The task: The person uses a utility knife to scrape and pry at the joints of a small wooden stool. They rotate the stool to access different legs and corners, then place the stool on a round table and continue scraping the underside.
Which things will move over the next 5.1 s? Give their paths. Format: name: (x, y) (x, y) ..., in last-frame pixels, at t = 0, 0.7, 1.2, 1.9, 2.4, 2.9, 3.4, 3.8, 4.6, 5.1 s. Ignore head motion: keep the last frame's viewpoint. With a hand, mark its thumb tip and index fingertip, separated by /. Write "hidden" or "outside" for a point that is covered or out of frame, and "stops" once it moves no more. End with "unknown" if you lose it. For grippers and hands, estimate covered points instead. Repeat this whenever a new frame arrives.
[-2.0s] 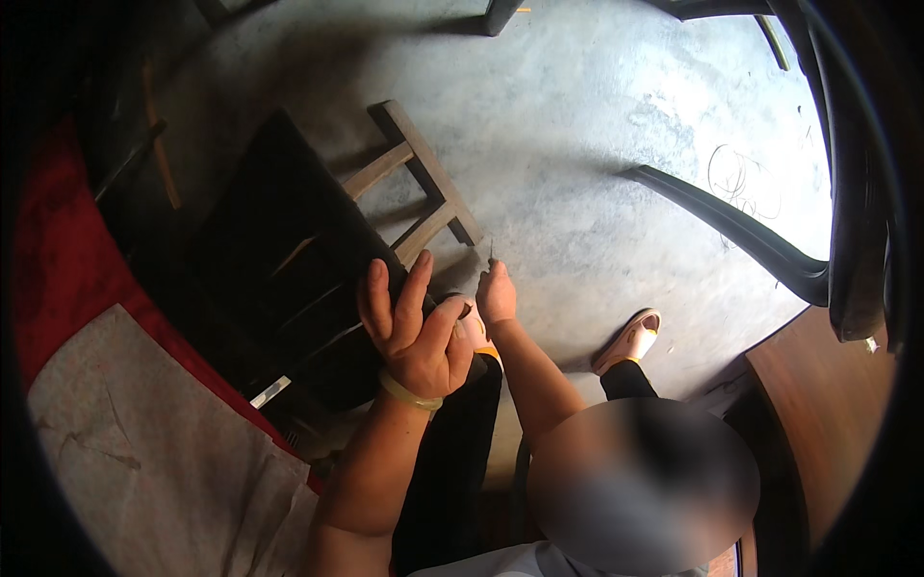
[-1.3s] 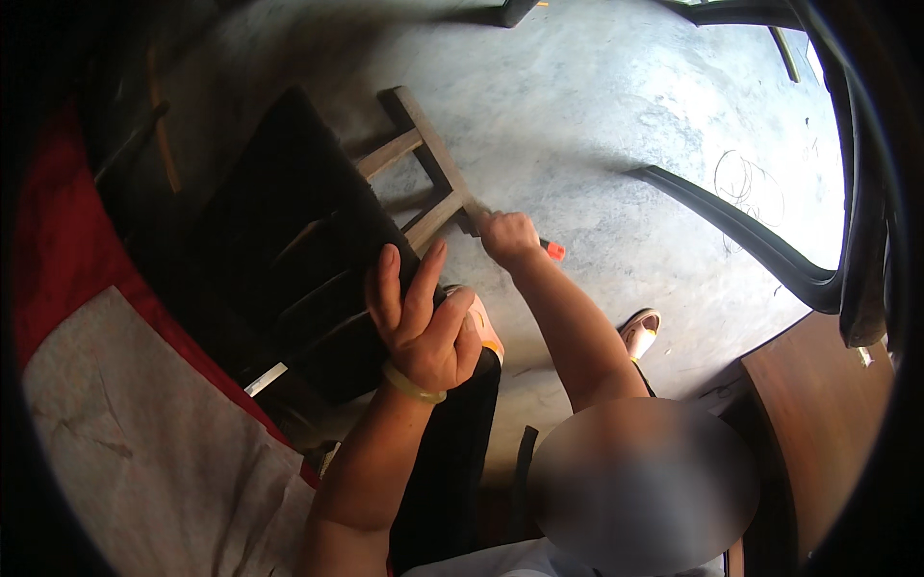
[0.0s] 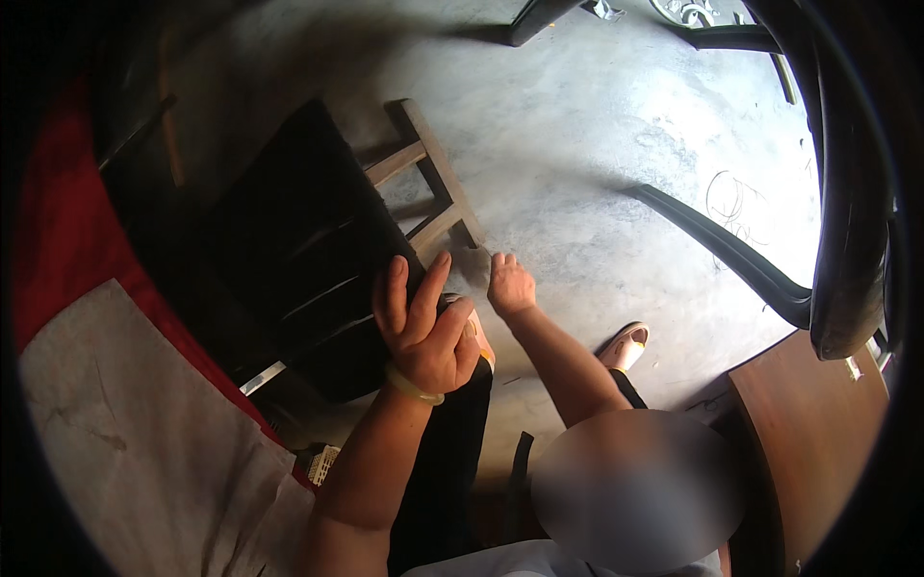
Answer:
small wooden folding stool with black strap seat: (344, 238) (340, 234) (346, 233) (339, 236) (335, 235) (333, 233) (339, 234) (338, 243) (333, 258) (331, 311)
black and red utility knife: (498, 270) (479, 265) (480, 256) (474, 258) (474, 250) (472, 249) (473, 249) (478, 342) (514, 349) (508, 357)
left hand: (465, 321)/(465, 302) (466, 319)/(465, 302) (471, 321)/(468, 303) (468, 322)/(462, 301) (466, 322)/(463, 302) (464, 313)/(462, 294) (468, 320)/(463, 299) (471, 322)/(465, 295) (467, 302)/(433, 287) (443, 389)/(429, 376)
right hand: (496, 271)/(500, 266) (476, 281)/(485, 262) (470, 275)/(478, 268) (461, 274)/(466, 271) (461, 267)/(468, 262) (461, 262)/(469, 259) (463, 265)/(471, 263) (477, 312)/(483, 312) (510, 352)/(511, 344) (505, 365)/(508, 355)

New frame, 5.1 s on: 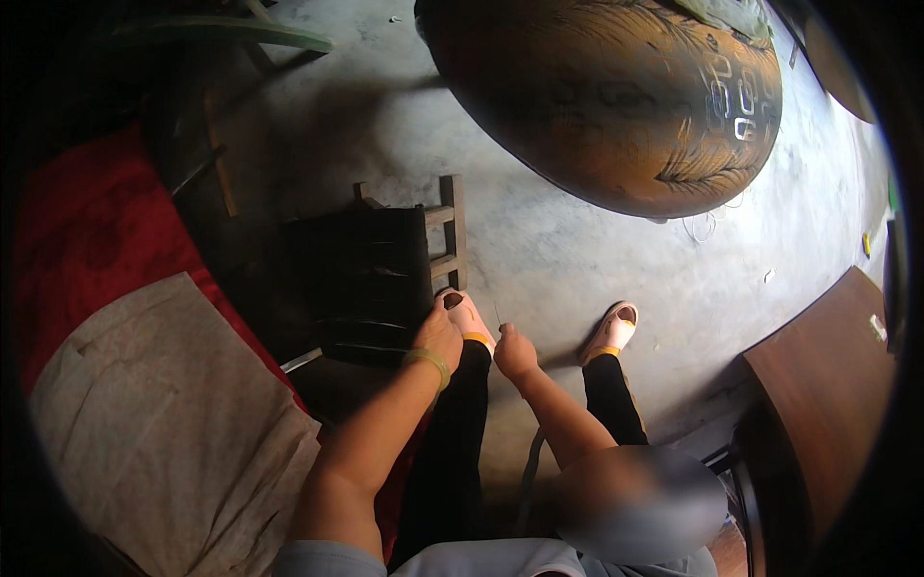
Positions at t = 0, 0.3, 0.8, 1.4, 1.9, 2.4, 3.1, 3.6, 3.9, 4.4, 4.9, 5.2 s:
small wooden folding stool with black strap seat: (375, 274) (377, 271) (373, 276) (381, 269) (392, 270) (392, 274) (394, 277) (397, 279) (398, 278) (389, 281) (369, 258) (358, 259)
black and red utility knife: (504, 333) (506, 329) (522, 306) (523, 284) (510, 242) (501, 206) (502, 194) (505, 186) (502, 229) (515, 236) (491, 231) (469, 216)
left hand: (452, 338)/(441, 333) (468, 333)/(459, 328) (467, 276)/(442, 274) (450, 230)/(431, 238) (470, 228)/(437, 228) (486, 225)/(462, 210) (498, 238)/(461, 226) (496, 242)/(461, 226) (495, 233)/(468, 221) (478, 231)/(455, 228) (445, 230)/(448, 242) (428, 235)/(428, 245)
right hand: (502, 339)/(504, 334) (503, 337)/(505, 330) (518, 312)/(521, 305) (519, 291)/(522, 282) (508, 252)/(509, 240) (466, 213)/(470, 201) (476, 198)/(477, 189) (475, 193)/(476, 188) (479, 225)/(484, 219) (509, 238)/(515, 236) (475, 233)/(478, 222) (442, 220)/(447, 214)

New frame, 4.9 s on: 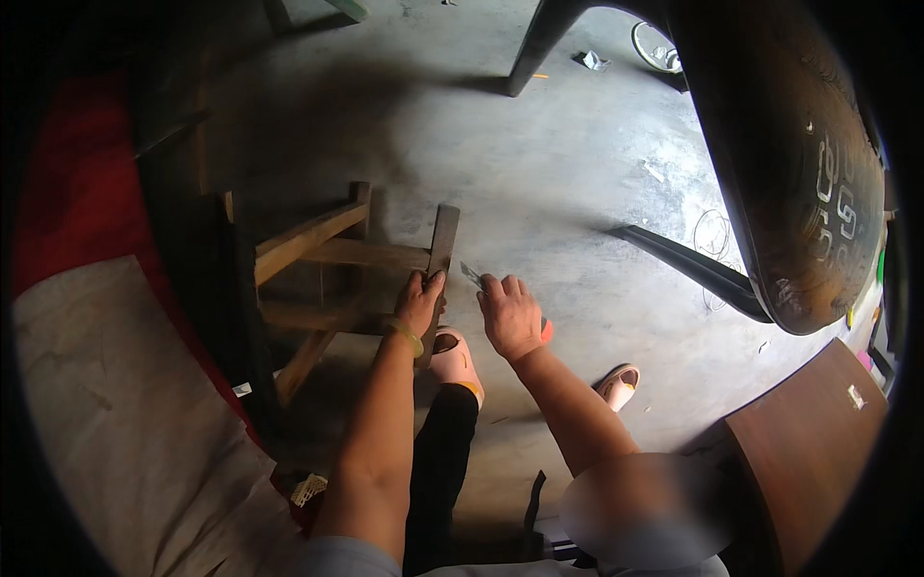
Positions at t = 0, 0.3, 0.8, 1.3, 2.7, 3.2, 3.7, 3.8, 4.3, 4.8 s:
small wooden folding stool with black strap seat: (329, 288) (313, 291) (311, 289) (303, 291) (314, 286) (315, 288) (320, 299) (325, 300) (351, 296) (351, 305)
black and red utility knife: (502, 300) (481, 280) (493, 242) (463, 254) (492, 267) (497, 243) (492, 271) (489, 275) (517, 303) (506, 325)
left hand: (439, 273)/(438, 286) (415, 281)/(411, 289) (420, 276)/(410, 286) (407, 283)/(395, 290) (415, 287)/(402, 295) (417, 282)/(405, 292) (416, 291)/(408, 298) (425, 296)/(416, 303) (450, 315)/(438, 329) (450, 328)/(437, 337)
right hand: (481, 296)/(488, 282) (440, 274)/(450, 267) (445, 247)/(458, 240) (452, 260)/(455, 254) (460, 263)/(459, 257) (459, 232)/(461, 229) (456, 268)/(457, 264) (450, 268)/(451, 265) (487, 293)/(488, 290) (475, 313)/(484, 313)

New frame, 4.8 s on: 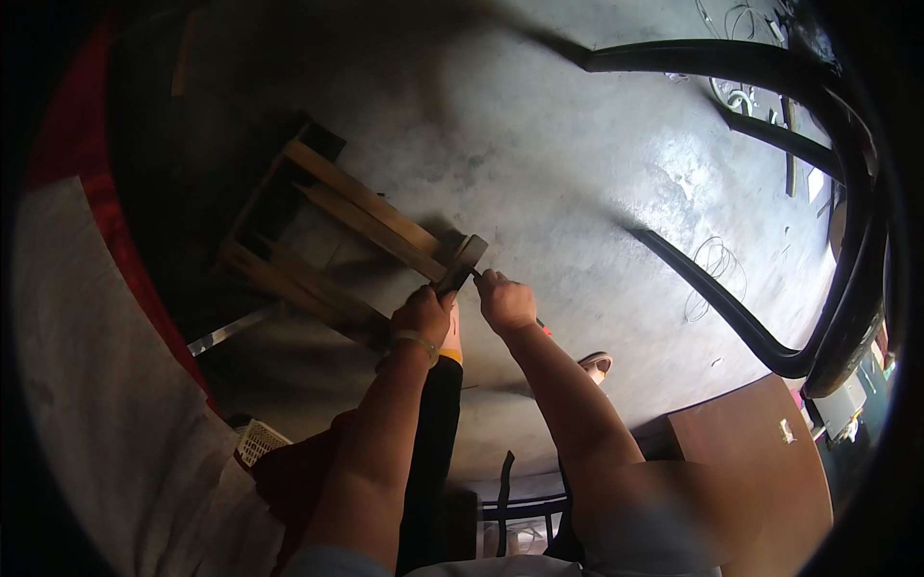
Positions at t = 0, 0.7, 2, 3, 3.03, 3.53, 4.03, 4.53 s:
small wooden folding stool with black strap seat: (341, 248) (342, 248) (350, 246) (374, 257) (378, 256) (397, 330) (592, 438) (643, 493)
black and red utility knife: (511, 301) (519, 299) (528, 345) (454, 353) (454, 353) (437, 449) (551, 551) outside
left hand: (452, 294)/(433, 299) (452, 302)/(430, 302) (456, 305)/(432, 300) (430, 292)/(423, 307) (425, 292)/(420, 305) (334, 327)/(337, 314) (518, 536)/(509, 466) (573, 567)/(563, 519)
right hand: (481, 281)/(490, 283) (491, 279)/(497, 278) (514, 308)/(516, 325) (458, 307)/(451, 308) (456, 308)/(449, 310) (433, 397)/(417, 379) (557, 527)/(555, 519) (599, 573)/(596, 563)

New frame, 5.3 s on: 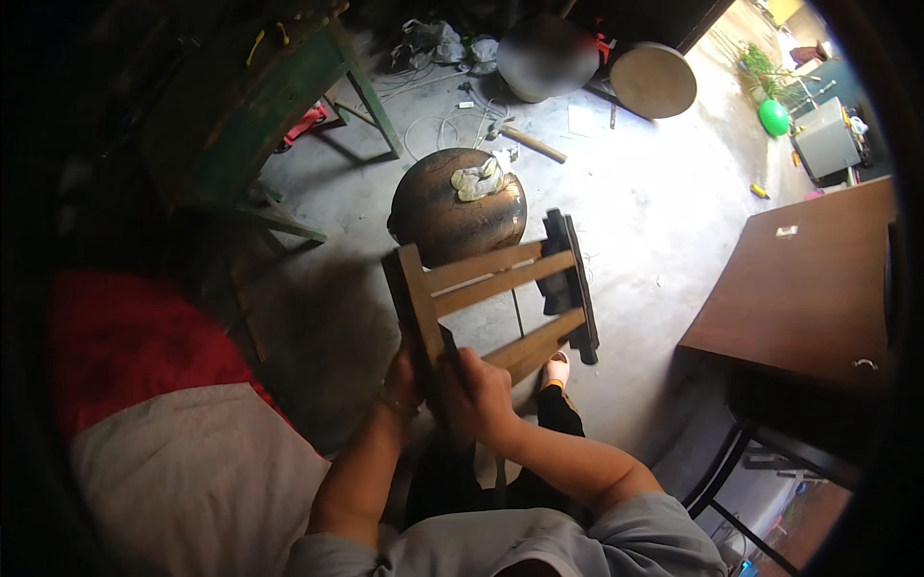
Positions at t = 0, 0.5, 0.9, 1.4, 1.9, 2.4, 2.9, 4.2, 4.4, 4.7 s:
small wooden folding stool with black strap seat: (494, 306) (452, 218) (453, 211) (451, 217) (447, 218) (440, 216) (443, 216) (453, 212) stops
black and red utility knife: (459, 368) (404, 267) (396, 245) (399, 240) (422, 322) (429, 304) (434, 295) (432, 210) (435, 221) (433, 213)
left hand: (401, 330)/(437, 333) (365, 237)/(399, 240) (365, 221)/(385, 226) (375, 219)/(391, 228) (363, 264)/(383, 270) (378, 250)/(391, 260) (381, 241)/(390, 263) (399, 260)/(389, 252) stops
right hand: (446, 368)/(449, 359) (394, 262)/(399, 256) (382, 233)/(386, 225) (389, 224)/(388, 225) (403, 328)/(404, 324) (408, 307)/(407, 303) (411, 307)/(411, 300) (408, 215)/(410, 211) (404, 228)/(406, 224) (397, 216)/(399, 214)

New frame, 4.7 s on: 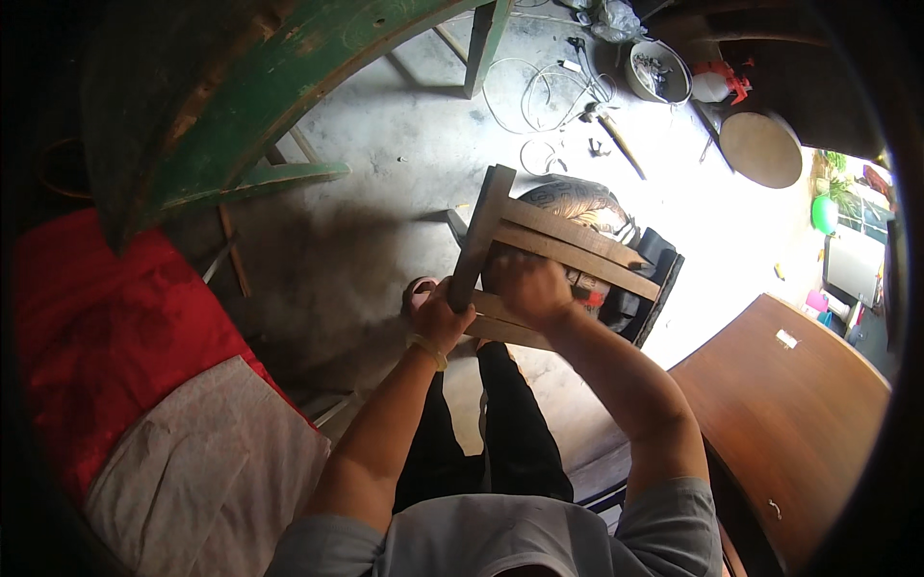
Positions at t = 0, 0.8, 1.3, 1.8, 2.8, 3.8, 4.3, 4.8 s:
small wooden folding stool with black strap seat: (560, 265) (559, 275) (561, 268) (561, 267) (561, 274) (563, 273) (564, 271) (563, 284)
black and red utility knife: (552, 287) (571, 248) (558, 273) (552, 266) (579, 207) (572, 251) (559, 305) (503, 335)
right hand: (501, 267)/(502, 260) (519, 241)/(523, 231) (507, 254)/(515, 242) (506, 253)/(504, 237) (524, 205)/(531, 195) (526, 237)/(514, 223) (525, 272)/(532, 270) (502, 338)/(506, 333)

